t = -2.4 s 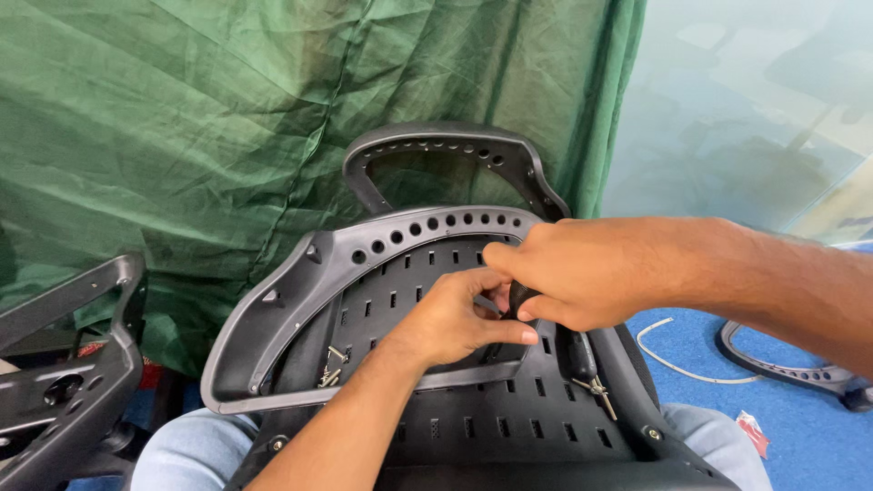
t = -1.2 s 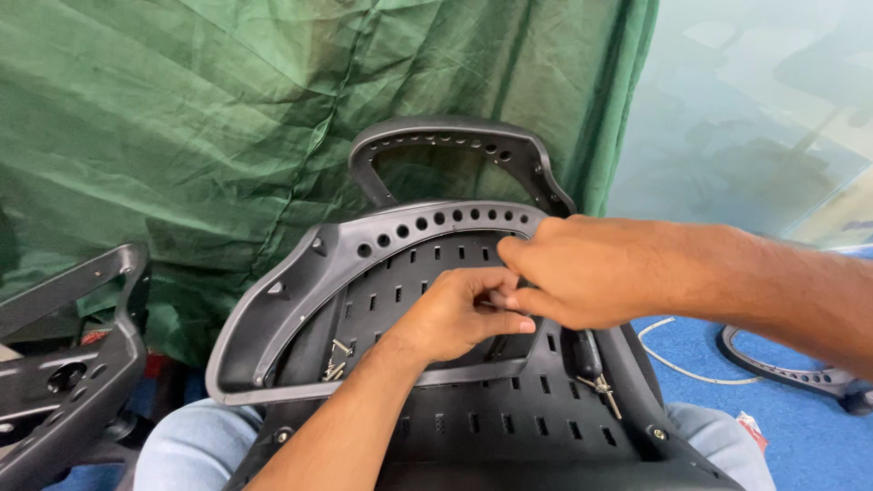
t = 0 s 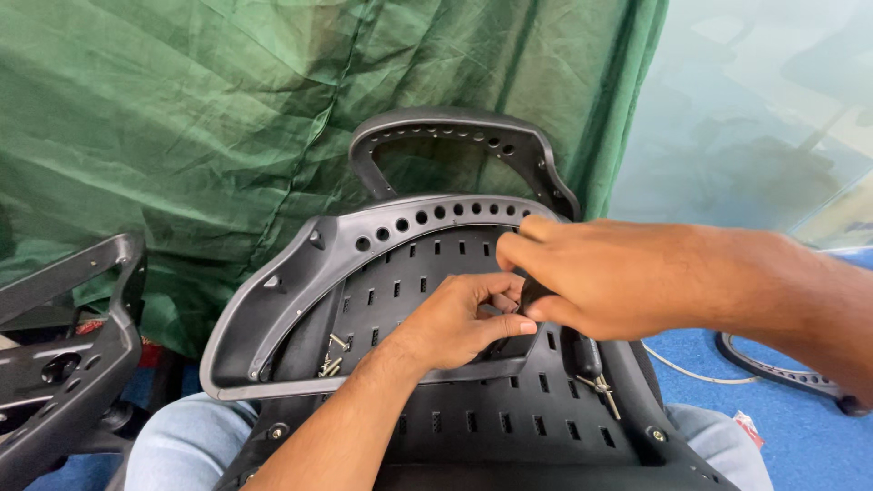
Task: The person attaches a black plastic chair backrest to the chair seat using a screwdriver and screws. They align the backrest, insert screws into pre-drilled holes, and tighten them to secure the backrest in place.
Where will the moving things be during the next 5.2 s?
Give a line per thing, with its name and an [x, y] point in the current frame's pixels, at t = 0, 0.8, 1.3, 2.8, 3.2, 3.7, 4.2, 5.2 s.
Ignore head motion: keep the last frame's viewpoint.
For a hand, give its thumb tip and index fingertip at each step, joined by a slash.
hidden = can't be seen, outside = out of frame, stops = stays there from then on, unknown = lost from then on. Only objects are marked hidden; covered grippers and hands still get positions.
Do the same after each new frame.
black-handled screwdriver: [532, 295] [535, 301] [528, 313] [528, 314] [517, 326] [520, 317] [524, 307] [517, 310]
left hand: [534, 327]/[512, 318] [532, 333]/[526, 321] [531, 345]/[522, 304] [522, 329]/[532, 307] [533, 350]/[516, 322] [526, 344]/[528, 332] [530, 338]/[518, 314] [525, 339]/[518, 317]
right hand: [531, 319]/[517, 279] [517, 326]/[515, 276] [568, 323]/[536, 295] [541, 342]/[524, 297] [588, 338]/[512, 307] [533, 330]/[541, 300] [549, 320]/[519, 285] [533, 336]/[515, 301]

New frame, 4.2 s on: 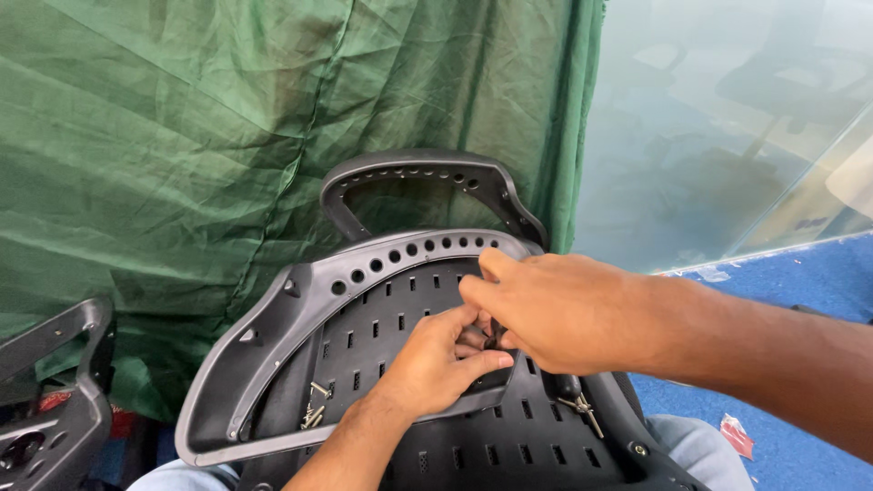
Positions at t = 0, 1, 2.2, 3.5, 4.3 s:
black-handled screwdriver: [494, 331] [488, 335] [413, 272] [386, 380] [303, 373]
left hand: [505, 359]/[493, 336] [500, 361]/[493, 340] [423, 340]/[423, 324] [345, 470]/[371, 428] [251, 400]/[260, 393]
right hand: [519, 341]/[487, 310] [504, 360]/[485, 325] [393, 285]/[403, 262] [387, 418]/[404, 406] [295, 396]/[300, 383]

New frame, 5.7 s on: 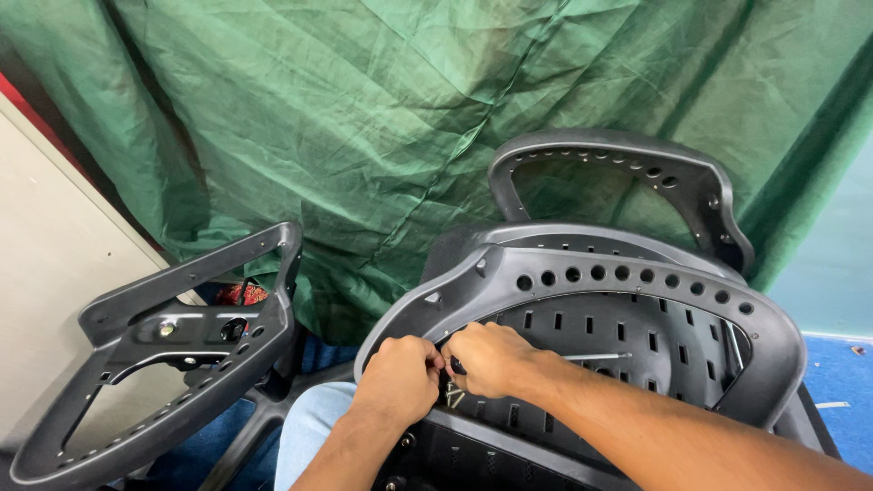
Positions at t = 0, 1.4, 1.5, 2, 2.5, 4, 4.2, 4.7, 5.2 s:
black-handled screwdriver: [461, 364] [703, 376] [726, 388] [820, 413] [809, 435] outside outside outside [868, 362]
small silver screw: hidden [645, 369] [665, 382] hidden hidden [734, 414] [732, 411] stops
left hand: [432, 368]/[438, 366] [636, 364]/[644, 380] [655, 379]/[666, 393] [703, 401]/[708, 413] [720, 413]/[713, 411] [730, 414]/[731, 417] [725, 412]/[729, 415] stops
right hand: [461, 380]/[451, 368] [654, 378]/[643, 359] [668, 388]/[664, 369] [757, 407]/[760, 380] [775, 447]/[780, 417] outside outside [872, 312]/outside [868, 308]/outside

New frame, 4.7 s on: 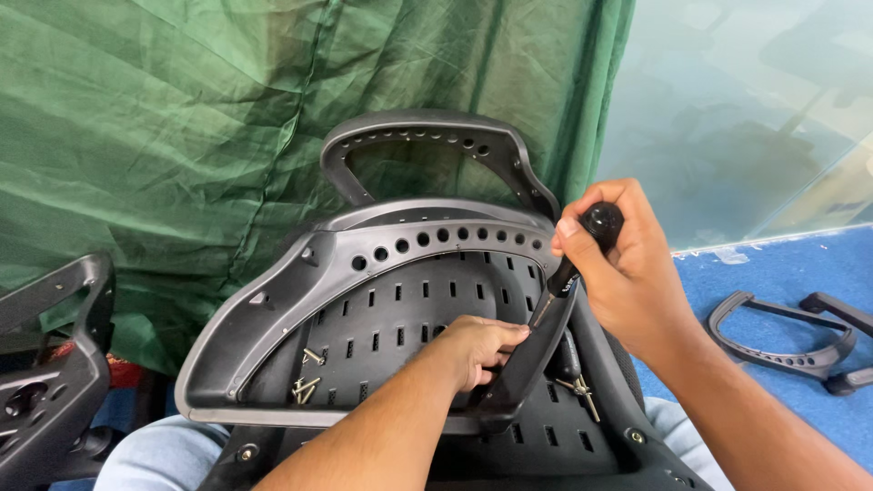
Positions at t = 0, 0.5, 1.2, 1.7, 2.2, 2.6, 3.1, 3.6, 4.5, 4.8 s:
black-handled screwdriver: [573, 262] [569, 262] [557, 272] [541, 273] [514, 277] [523, 275] stops
left hand: [528, 331]/[531, 336] [526, 329]/[532, 336] [525, 333]/[531, 341] [524, 335]/[530, 339] [525, 337]/[529, 337] [524, 343]/[524, 342] [535, 341]/[521, 322] [540, 344]/[524, 321] [531, 344]/[529, 345] [529, 345]/[526, 344]
right hand: [565, 225]/[580, 215] [562, 223]/[578, 213] [560, 261]/[550, 221] [536, 284]/[525, 238] [520, 284]/[485, 239] [519, 286]/[508, 239] [510, 292]/[514, 245] [509, 292]/[517, 238] [517, 285]/[527, 237] [506, 288]/[516, 243]

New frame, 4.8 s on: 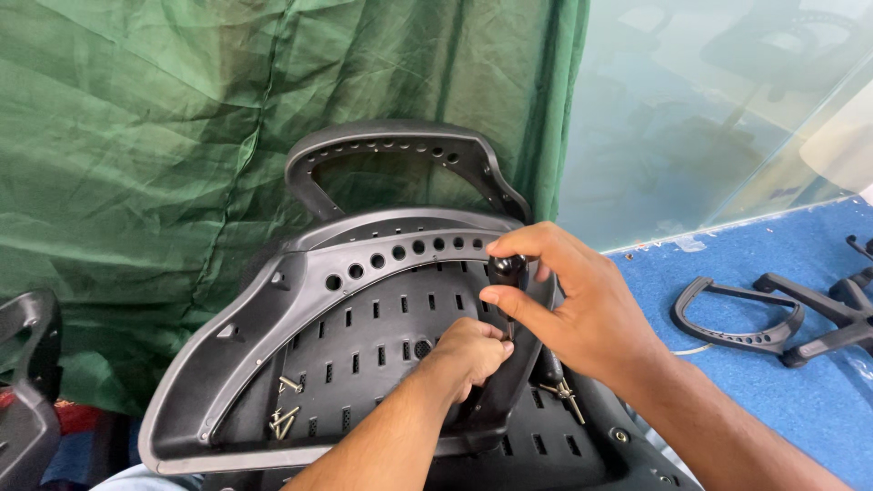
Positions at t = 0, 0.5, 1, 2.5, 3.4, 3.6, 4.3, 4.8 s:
black-handled screwdriver: [507, 278] [507, 278] [509, 274] [510, 283] [514, 282] [519, 284] [498, 298] [507, 290]
right hand: [490, 295]/[498, 249] [503, 287]/[504, 248] [504, 282]/[509, 247] [497, 303]/[514, 264] [494, 300]/[515, 260] [495, 302]/[518, 258] [500, 319]/[506, 288] [500, 309]/[513, 269]

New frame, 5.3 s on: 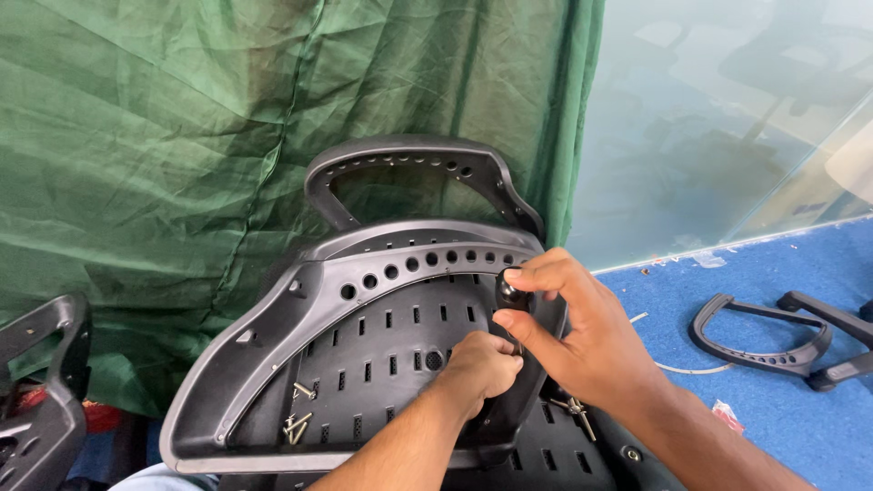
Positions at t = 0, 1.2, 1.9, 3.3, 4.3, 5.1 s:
black-handled screwdriver: [511, 300] [529, 288] [531, 283] [520, 277] [540, 279] [548, 281]
left hand: [520, 362]/[515, 359] [516, 361]/[512, 357] [515, 361]/[510, 357] [541, 314]/[527, 276] [545, 318]/[536, 293] [549, 319]/[544, 294]
right hand: [503, 320]/[519, 280] [508, 305]/[531, 262] [512, 294]/[532, 257] [529, 288]/[514, 250] [549, 296]/[535, 247] [550, 294]/[541, 246]

